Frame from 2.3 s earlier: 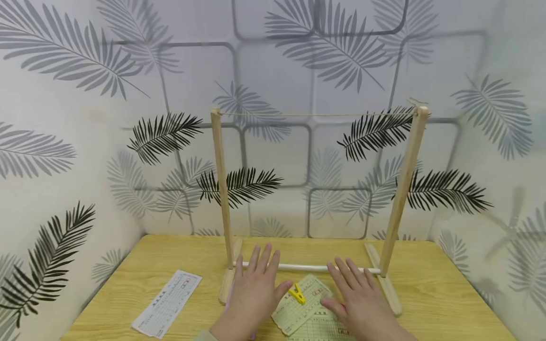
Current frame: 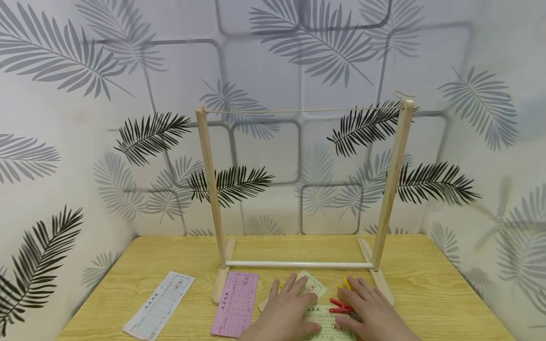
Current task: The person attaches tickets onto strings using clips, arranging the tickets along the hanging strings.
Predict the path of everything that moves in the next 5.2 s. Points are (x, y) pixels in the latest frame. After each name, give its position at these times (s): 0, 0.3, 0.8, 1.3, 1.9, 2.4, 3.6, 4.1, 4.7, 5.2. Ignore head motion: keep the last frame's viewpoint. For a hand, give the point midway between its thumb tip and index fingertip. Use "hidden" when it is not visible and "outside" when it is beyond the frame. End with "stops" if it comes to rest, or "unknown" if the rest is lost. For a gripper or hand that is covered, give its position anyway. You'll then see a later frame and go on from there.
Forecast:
yellow paper ticket: (324, 323) (324, 323) (324, 323) (323, 323) (321, 329) (319, 320) (307, 300) (305, 289) (304, 287) (301, 284)
yellow paper ticket: (311, 288) (311, 288) (311, 288) (310, 291) (308, 297) (309, 323) stops
left hand: (317, 303) (316, 306) (317, 309) (314, 307) (312, 310) (312, 307) (308, 275) (305, 266) (302, 264) (300, 259)
right hand: (332, 294) (334, 301) (336, 301) (342, 301) (349, 300) (350, 300) (357, 302) (355, 300) (350, 298) (351, 296)

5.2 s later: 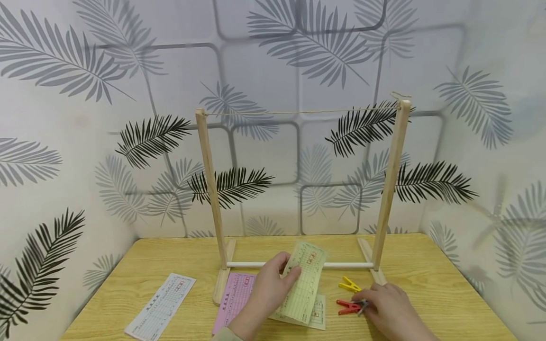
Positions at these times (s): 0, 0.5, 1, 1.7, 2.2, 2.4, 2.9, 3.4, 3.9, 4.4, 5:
yellow paper ticket: (301, 283) (298, 272) (296, 268) (283, 253) (276, 253) (278, 248) (270, 239) (260, 227) (251, 208) (244, 191) (239, 175)
gray clip: (362, 306) (362, 303) (368, 301) (367, 300) (363, 297) (362, 296) (361, 286) (352, 255) (328, 213) (306, 171) (285, 119)
left hand: (300, 259) (294, 253) (291, 249) (278, 240) (268, 238) (269, 233) (259, 226) (248, 217) (240, 201) (231, 184) (226, 170)
right hand: (352, 295) (350, 292) (348, 292) (351, 295) (358, 294) (357, 292) (356, 275) (345, 246) (326, 206) (303, 166) (286, 117)

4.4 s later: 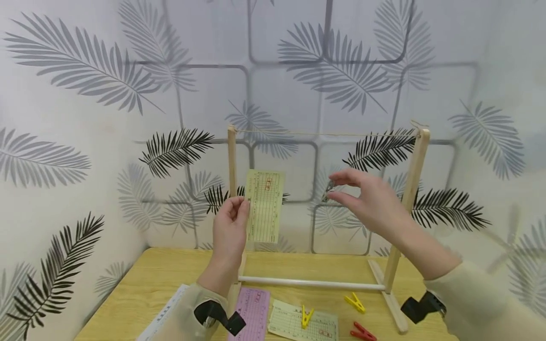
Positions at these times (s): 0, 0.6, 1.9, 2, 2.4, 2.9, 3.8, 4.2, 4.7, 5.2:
yellow paper ticket: (264, 207) (258, 191) (259, 178) stops
gray clip: (328, 191) (313, 142) (267, 117) (265, 118) (265, 120) (265, 119) (264, 126) (265, 130) (267, 132) (266, 135)
left hand: (252, 199) (248, 185) (249, 173) stops
right hand: (326, 186) (313, 140) (268, 113) (267, 114) (266, 115) (265, 113) (263, 119) (263, 123) stops

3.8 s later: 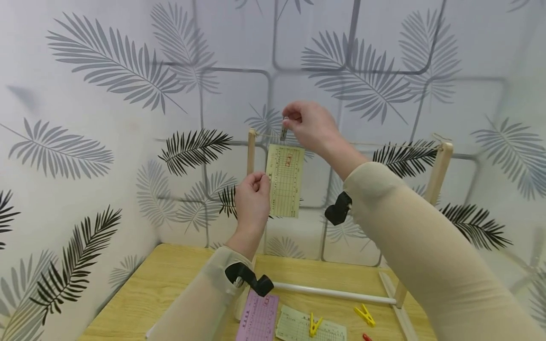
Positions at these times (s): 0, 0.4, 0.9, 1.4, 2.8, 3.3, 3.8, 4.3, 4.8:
gray clip: (284, 131) (285, 134) (286, 137) (286, 140) (283, 141) stops
left hand: (271, 176) (270, 176) (270, 177) (268, 175) (267, 177) (265, 182) (261, 188) (256, 194) (251, 202)
right hand: (283, 124) (283, 128) (285, 129) (284, 132) (280, 133) (279, 134) (279, 135) (284, 133) (315, 156)

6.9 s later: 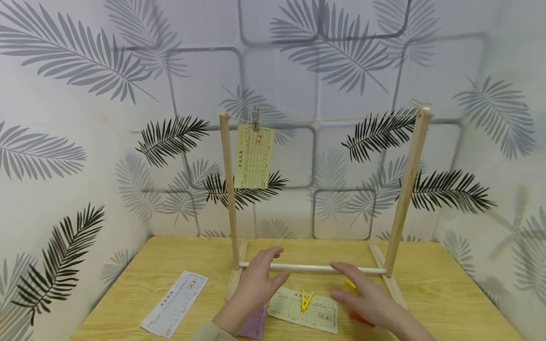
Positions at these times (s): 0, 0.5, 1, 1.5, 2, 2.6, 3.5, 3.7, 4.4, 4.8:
left hand: (287, 253) (288, 261) (284, 266) (284, 272) (288, 282) (290, 285) (283, 283) stops
right hand: (327, 267) (316, 274) (310, 276) (309, 279) (309, 280) (307, 282) (305, 287) (304, 286) (307, 289) (310, 282)

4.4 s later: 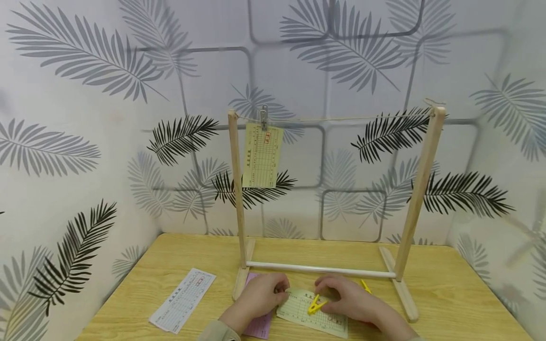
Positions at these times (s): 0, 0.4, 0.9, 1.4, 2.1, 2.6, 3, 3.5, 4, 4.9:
yellow paper ticket: (312, 313) (312, 311) (310, 301) (307, 284) (304, 266) (304, 255) (302, 247) (306, 236) (310, 224) (311, 202)
yellow clip: (317, 305) (316, 296) (321, 276) (330, 260) (337, 249) (343, 231) (345, 214) (346, 191) (344, 165) (330, 120)
left hand: (288, 285) (288, 282) (285, 274) (281, 267) (278, 254) (277, 248) (276, 241) (280, 234) (284, 228) (291, 216)
right hand: (315, 291) (317, 283) (322, 264) (329, 248) (335, 237) (341, 221) (343, 206) (345, 186) (341, 162) (330, 119)

